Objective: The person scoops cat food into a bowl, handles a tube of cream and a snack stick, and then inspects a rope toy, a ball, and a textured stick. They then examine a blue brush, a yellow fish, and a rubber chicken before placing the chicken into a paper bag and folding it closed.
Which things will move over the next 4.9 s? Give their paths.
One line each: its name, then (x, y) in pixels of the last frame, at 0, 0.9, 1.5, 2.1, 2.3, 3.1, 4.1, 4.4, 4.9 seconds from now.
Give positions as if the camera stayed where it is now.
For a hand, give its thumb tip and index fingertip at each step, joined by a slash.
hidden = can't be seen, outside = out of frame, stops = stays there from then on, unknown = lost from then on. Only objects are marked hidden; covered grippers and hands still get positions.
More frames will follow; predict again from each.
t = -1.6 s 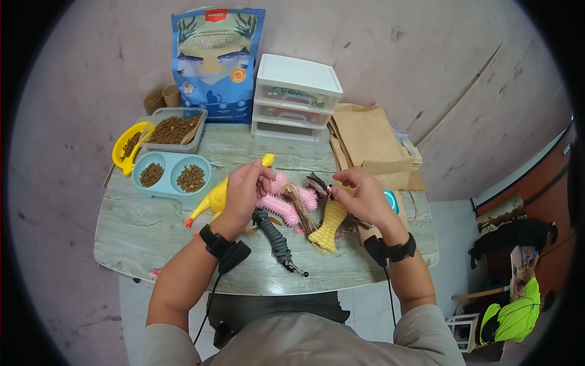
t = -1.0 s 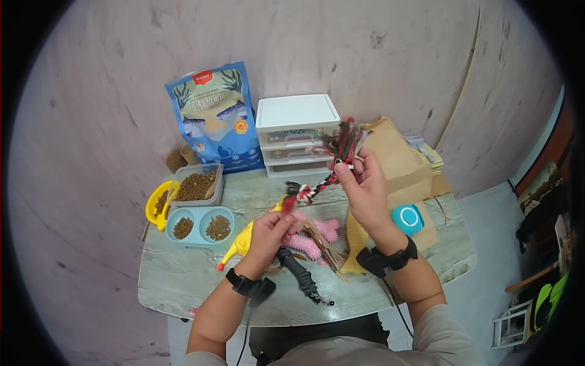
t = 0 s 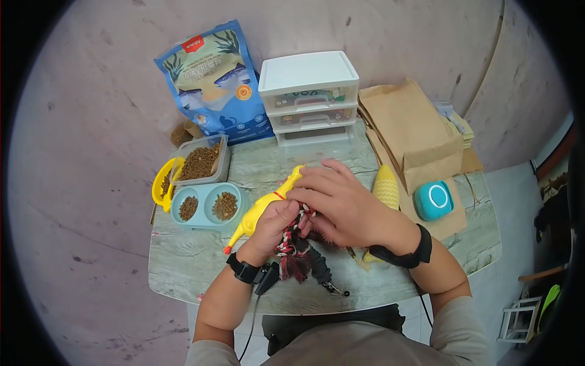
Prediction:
red, black and white knotted rope toy: (300, 224) (279, 186) (304, 171) (310, 164) (309, 166) (277, 150) (319, 178) (318, 180) (311, 178)
left hand: (291, 198)/(302, 221) (268, 181)/(284, 185) (280, 188)/(288, 177) (292, 193)/(299, 179) (294, 191)/(299, 178) (252, 180)/(271, 176) (297, 194)/(300, 178) (290, 191)/(294, 176) (293, 190)/(297, 180)
right hand: (320, 214)/(299, 195) (320, 193)/(323, 173) (343, 179)/(322, 157) (339, 167)/(326, 144) (347, 175)/(325, 139) (339, 175)/(337, 161) (338, 181)/(328, 158) (346, 189)/(335, 167) (340, 186)/(339, 172)

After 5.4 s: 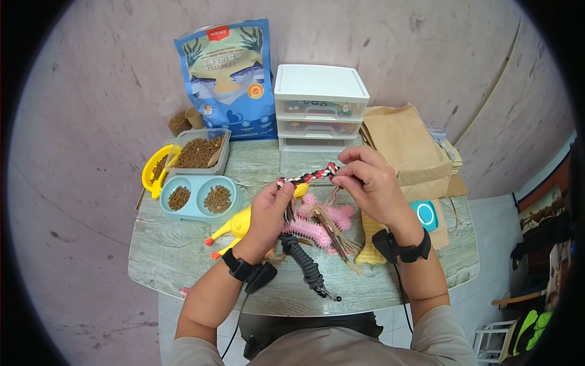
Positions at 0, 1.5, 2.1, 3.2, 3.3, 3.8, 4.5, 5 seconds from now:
red, black and white knotted rope toy: (309, 177) (310, 178) (313, 172) (310, 158) (308, 145) (317, 144) stops
brown chew stick with frayed ends: (334, 235) (334, 235) (334, 235) (334, 235) (334, 235) (334, 235) (338, 248) (322, 249)
left hand: (291, 184)/(301, 190) (291, 187)/(296, 178) (292, 188)/(291, 176) (285, 185)/(292, 182) (285, 184)/(292, 182) (285, 185)/(293, 184) (287, 187)/(295, 188) (310, 209)/(315, 209)
right hand: (340, 183)/(342, 175) (324, 193)/(329, 163) (341, 181)/(340, 158) (325, 166)/(327, 160) (325, 162)/(322, 153) (330, 224)/(339, 218) (327, 229)/(337, 228) (317, 238)/(318, 243)

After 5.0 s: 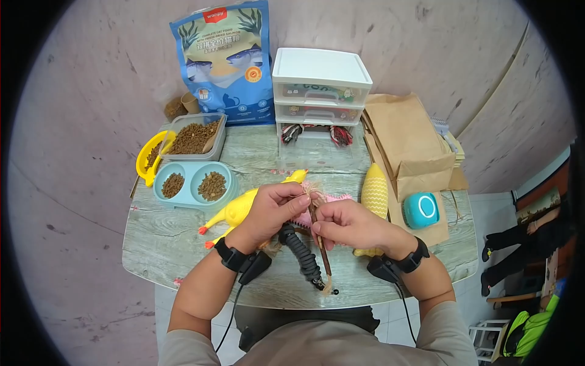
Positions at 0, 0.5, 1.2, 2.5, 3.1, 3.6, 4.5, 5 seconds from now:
brown chew stick with frayed ends: (320, 240) (321, 228) (325, 210) (323, 199) (325, 194) (323, 195) (329, 171) (328, 172)
left hand: (308, 198)/(313, 197) (302, 191)/(306, 192) (300, 185)/(302, 186) (299, 184)/(302, 184) (299, 182)/(301, 182) (303, 188)/(304, 188) (294, 178)/(296, 178) (296, 181)/(297, 177)
right hand: (314, 229)/(316, 234) (313, 223)/(313, 229) (319, 207)/(319, 217) (323, 201)/(321, 203) (326, 200)/(328, 201) (331, 199)/(332, 194) (369, 161)/(371, 158) (367, 162)/(365, 159)

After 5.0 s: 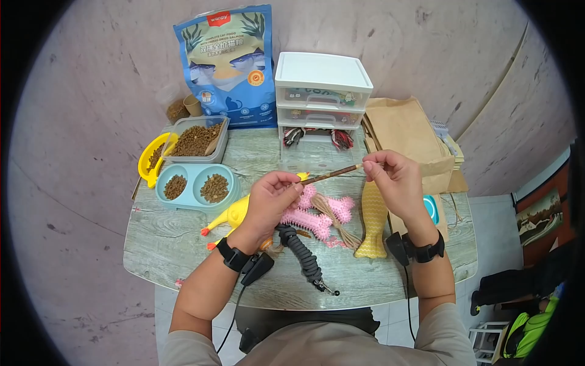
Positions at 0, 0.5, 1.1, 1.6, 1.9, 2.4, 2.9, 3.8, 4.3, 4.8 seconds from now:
brown chew stick with frayed ends: (329, 175) (338, 188) (338, 192) (331, 178) (339, 193) (331, 191) (341, 145) (308, 157) stops
bundle of jute twine: (336, 222) (336, 222) (336, 222) (336, 222) (336, 222) (336, 222) (336, 222) (331, 220) (334, 208) (326, 208)
left hand: (298, 184)/(299, 179) (316, 209)/(322, 204) (321, 221)/(323, 211) (315, 206)/(320, 205) (319, 217)/(323, 216) (319, 211)/(308, 207) (290, 175)/(300, 180) (286, 174)/(300, 184) (315, 201)/(314, 187) (312, 201)/(313, 201)
right hand: (367, 165)/(366, 162) (371, 163)/(366, 157) (373, 160)/(370, 161) (360, 170)/(353, 160) (360, 173)/(350, 169) (358, 175)/(355, 175) (375, 147)/(373, 145) (332, 221)/(340, 216) (332, 205)/(334, 203) (325, 206)/(324, 203)

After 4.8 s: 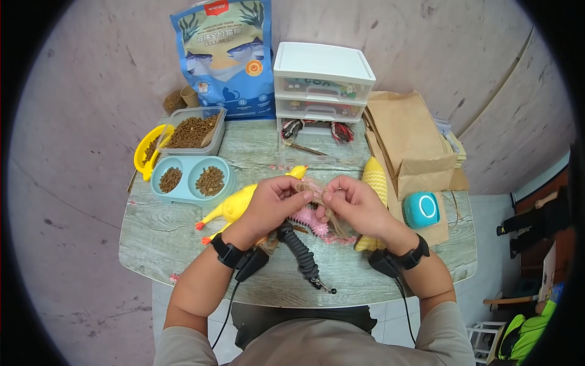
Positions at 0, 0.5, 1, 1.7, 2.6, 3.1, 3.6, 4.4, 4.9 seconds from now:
bundle of jute twine: (324, 203) (318, 195) (316, 194) stops
left hand: (310, 195)/(311, 195) (309, 196)/(308, 193) (309, 196)/(306, 190) (309, 194)/(308, 184) (308, 194)/(311, 186) (307, 195)/(306, 186) (302, 187)/(303, 175) (309, 197)/(309, 174) (311, 199)/(310, 171)

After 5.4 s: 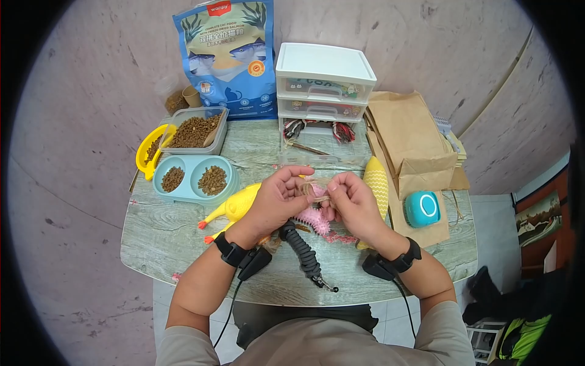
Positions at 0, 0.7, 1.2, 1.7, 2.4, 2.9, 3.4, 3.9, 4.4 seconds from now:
bundle of jute twine: (317, 193) (314, 192) (310, 190) (311, 185) (323, 197) (319, 176) (321, 181) (308, 191) (314, 127)
left hand: (315, 196)/(312, 172) (306, 192)/(310, 193) (293, 174)/(300, 184) (288, 167)/(294, 167) (317, 200)/(318, 195) (305, 182)/(305, 180) (308, 184)/(310, 180) (307, 185)/(310, 182) (290, 168)/(299, 166)
right hand: (328, 187)/(326, 189) (324, 191)/(321, 195) (319, 202)/(317, 209) (328, 198)/(322, 205) (332, 196)/(328, 201) (350, 168)/(347, 171) (341, 182)/(340, 178) (320, 203)/(319, 188) (331, 138)/(336, 134)

